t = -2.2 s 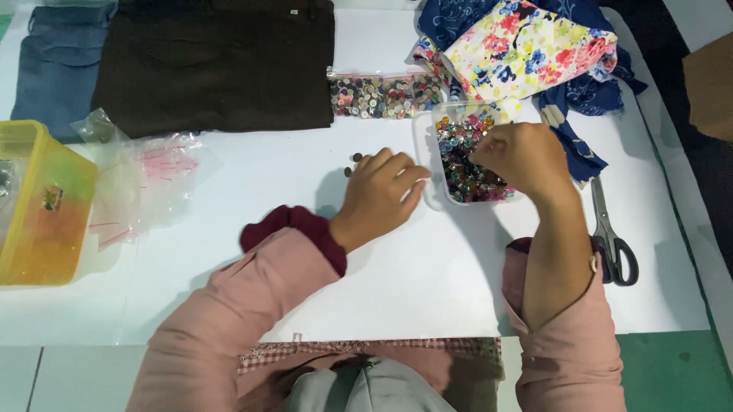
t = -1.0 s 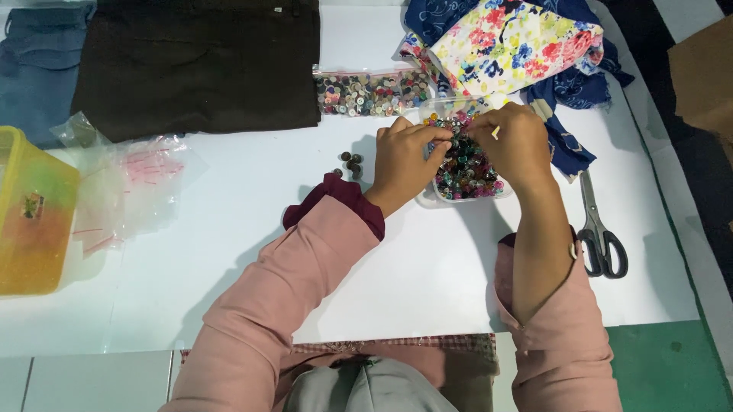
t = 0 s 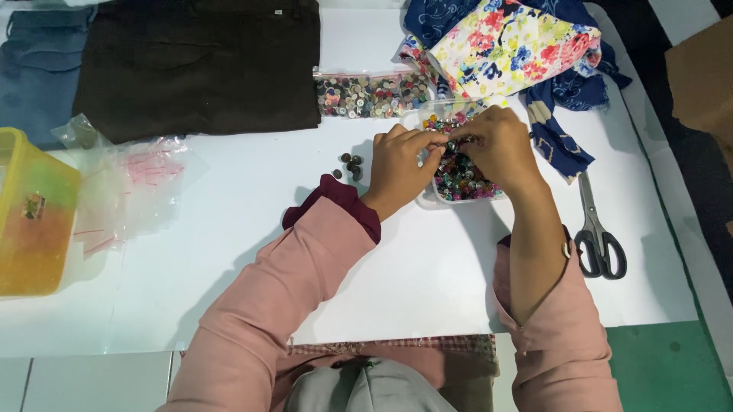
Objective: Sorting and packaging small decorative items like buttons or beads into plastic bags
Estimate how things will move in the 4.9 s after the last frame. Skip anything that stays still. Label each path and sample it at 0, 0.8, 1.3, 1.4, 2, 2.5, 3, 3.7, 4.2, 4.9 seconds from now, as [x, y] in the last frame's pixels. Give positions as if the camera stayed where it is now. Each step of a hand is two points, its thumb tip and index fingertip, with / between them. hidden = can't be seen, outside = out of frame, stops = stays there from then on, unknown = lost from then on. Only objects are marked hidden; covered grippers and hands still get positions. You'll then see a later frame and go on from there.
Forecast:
small clear zip bag: hidden hidden hidden hidden hidden hidden hidden hidden [92, 230] [145, 209]
dark round button: hidden [416, 150] [417, 157] [417, 157] [362, 156] [336, 179] stops
left hand: [438, 150]/[445, 141] [414, 156]/[421, 148] [416, 162]/[421, 154] [416, 163]/[421, 155] [359, 160]/[365, 154] [330, 184]/[334, 177] [318, 182]/[321, 167] [112, 258]/[83, 229] [95, 251]/[91, 251] [149, 206]/[133, 187]
right hand: [465, 144]/[454, 131] [450, 153]/[446, 143] [460, 149]/[454, 139] [461, 149]/[456, 140] [456, 148]/[452, 144] [366, 176]/[362, 173] [362, 175]/[369, 176] [187, 246]/[169, 239] [136, 251]/[112, 234] [160, 201]/[157, 204]

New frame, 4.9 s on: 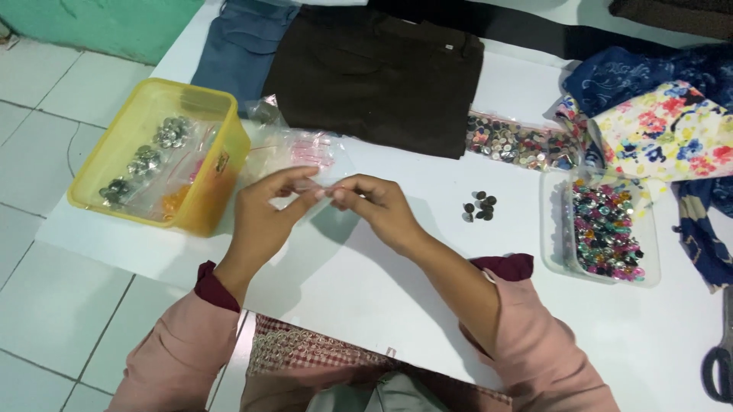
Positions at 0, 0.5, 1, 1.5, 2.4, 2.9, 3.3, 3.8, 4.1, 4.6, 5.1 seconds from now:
small clear zip bag: [317, 195] [427, 169] [457, 183] [444, 192] stops
dark round button: [480, 196] [480, 196] [480, 196] [480, 196] [480, 196] [476, 196] [469, 166] hidden hidden hidden hidden
dark round button: [468, 207] [468, 207] [468, 207] [468, 207] [468, 207] [468, 207] [468, 207] [468, 207] [466, 209] [464, 204] [450, 170]
left hand: [324, 194]/[316, 173] [425, 173]/[419, 168] [458, 179]/[457, 183] [458, 204]/[461, 168] [460, 201]/[454, 166] [462, 202]/[454, 162] stops
right hand: [333, 192]/[326, 193] [447, 158]/[453, 143] [458, 179]/[453, 175] [462, 199]/[458, 187] [483, 181]/[478, 173] [479, 197]/[474, 192] [472, 172]/[471, 159] [486, 180]/[481, 171] [473, 206]/[470, 197] [473, 207]/[465, 204] [458, 177]/[460, 166]

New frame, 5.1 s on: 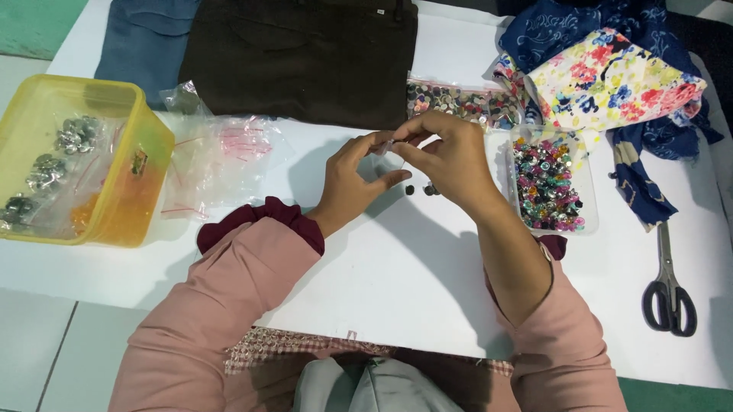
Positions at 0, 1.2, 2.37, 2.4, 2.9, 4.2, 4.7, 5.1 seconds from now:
small clear zip bag: [384, 160] [384, 160] [384, 161] [384, 161] [387, 157] [377, 156] [244, 204] [62, 186]
left hand: [411, 174]/[389, 138] [407, 175]/[392, 137] [406, 175]/[391, 136] [407, 175]/[392, 136] [408, 174]/[387, 122] [377, 181]/[371, 159] [231, 233]/[215, 208] [4, 195]/outside
right hand: [397, 148]/[397, 137] [418, 140]/[420, 126] [412, 195]/[404, 178] [413, 195]/[404, 179] [408, 142]/[409, 126] [381, 158]/[385, 110] [238, 203]/[229, 175] [69, 190]/[42, 200]

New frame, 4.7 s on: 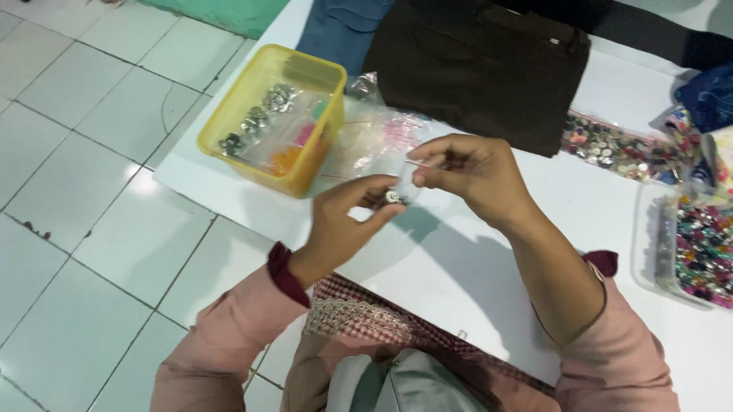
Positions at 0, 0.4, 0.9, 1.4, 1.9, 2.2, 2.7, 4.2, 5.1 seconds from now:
small clear zip bag: [403, 183] [276, 131] [273, 102] [278, 99] [278, 99] [278, 99] hidden hidden hidden
left hand: [401, 204]/[397, 179] [251, 127]/[254, 127] [225, 110]/[245, 115] [234, 76]/[253, 83] [463, 118]/[470, 121] [595, 186]/[603, 185] [680, 220]/[693, 213] [701, 228]/[731, 209] [707, 217]/outside
right hand: [413, 180]/[413, 155] [294, 135]/[280, 138] [312, 126]/[302, 123] [315, 93]/[284, 93] [479, 175]/[473, 160] [687, 213]/[682, 195] [714, 240]/[716, 218] [717, 232]/[725, 222] [725, 232]/[730, 225]

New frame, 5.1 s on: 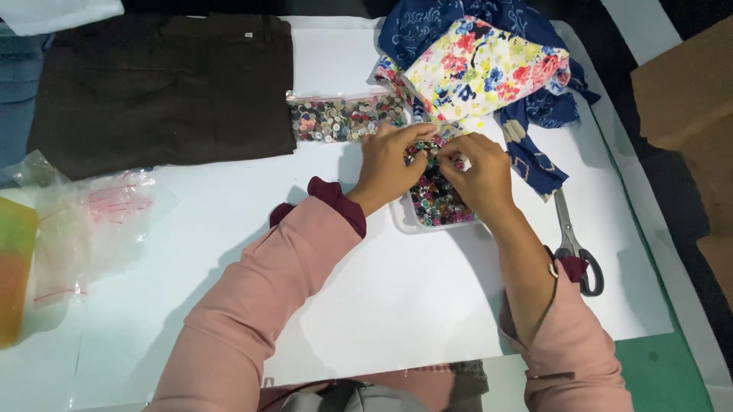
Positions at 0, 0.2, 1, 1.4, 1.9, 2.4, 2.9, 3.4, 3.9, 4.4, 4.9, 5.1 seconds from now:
shiny silver button: hidden hidden [368, 148] [309, 166] [299, 164] [309, 166] stops
shiny silver button: hidden hidden [428, 146] [334, 182] [314, 164] [318, 166] stops
left hand: [423, 153]/[434, 130] [417, 162]/[419, 154] [368, 154]/[367, 150] [300, 171]/[305, 161] [298, 169]/[301, 160] [367, 170]/[375, 166] [418, 161]/[414, 165] [418, 158]/[423, 158] [432, 151]/[436, 144] [426, 147]/[432, 143] stops
right hand: [444, 157]/[440, 152] [448, 153]/[446, 150] [427, 153]/[430, 142] [332, 188]/[325, 177] [323, 171]/[315, 161] [447, 137]/[439, 127] [441, 166]/[429, 155] [437, 166]/[433, 156] [438, 145]/[442, 149] [450, 147]/[443, 141] [458, 151]/[455, 150] [453, 153]/[447, 151]

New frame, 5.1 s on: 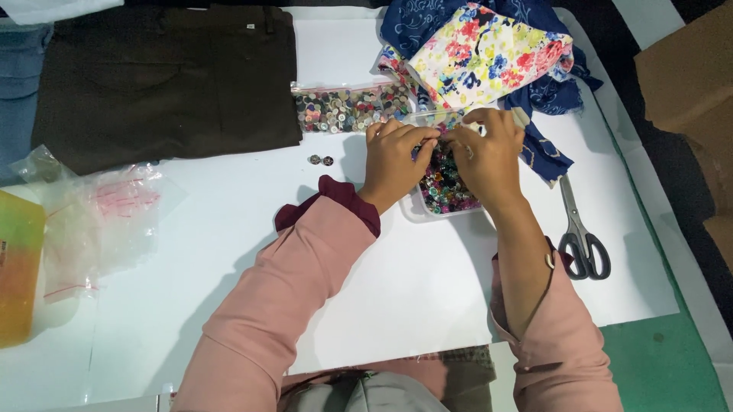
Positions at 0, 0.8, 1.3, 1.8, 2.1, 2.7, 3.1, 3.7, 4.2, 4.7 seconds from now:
shiny silver button: hidden [436, 138] [366, 140] [306, 166] [310, 170] stops
shiny silver button: hidden hidden hidden hidden hidden hidden hidden [450, 161] [438, 148] [440, 158]
left hand: [432, 140]/[436, 135] [428, 139]/[437, 131] [361, 148]/[369, 135] [303, 169]/[308, 160] [305, 173]/[308, 160] [367, 201]/[381, 187] [446, 196]/[450, 186] [443, 164]/[446, 161] [430, 147]/[438, 144] [438, 158]/[442, 132]
right hand: [457, 143]/[452, 142] [446, 146]/[447, 146] [455, 127]/[455, 132] [336, 181]/[336, 181] [331, 168]/[331, 168] [459, 186]/[455, 173] [469, 198]/[454, 188] [458, 170]/[455, 159] [450, 159]/[449, 148] [456, 162]/[456, 150]

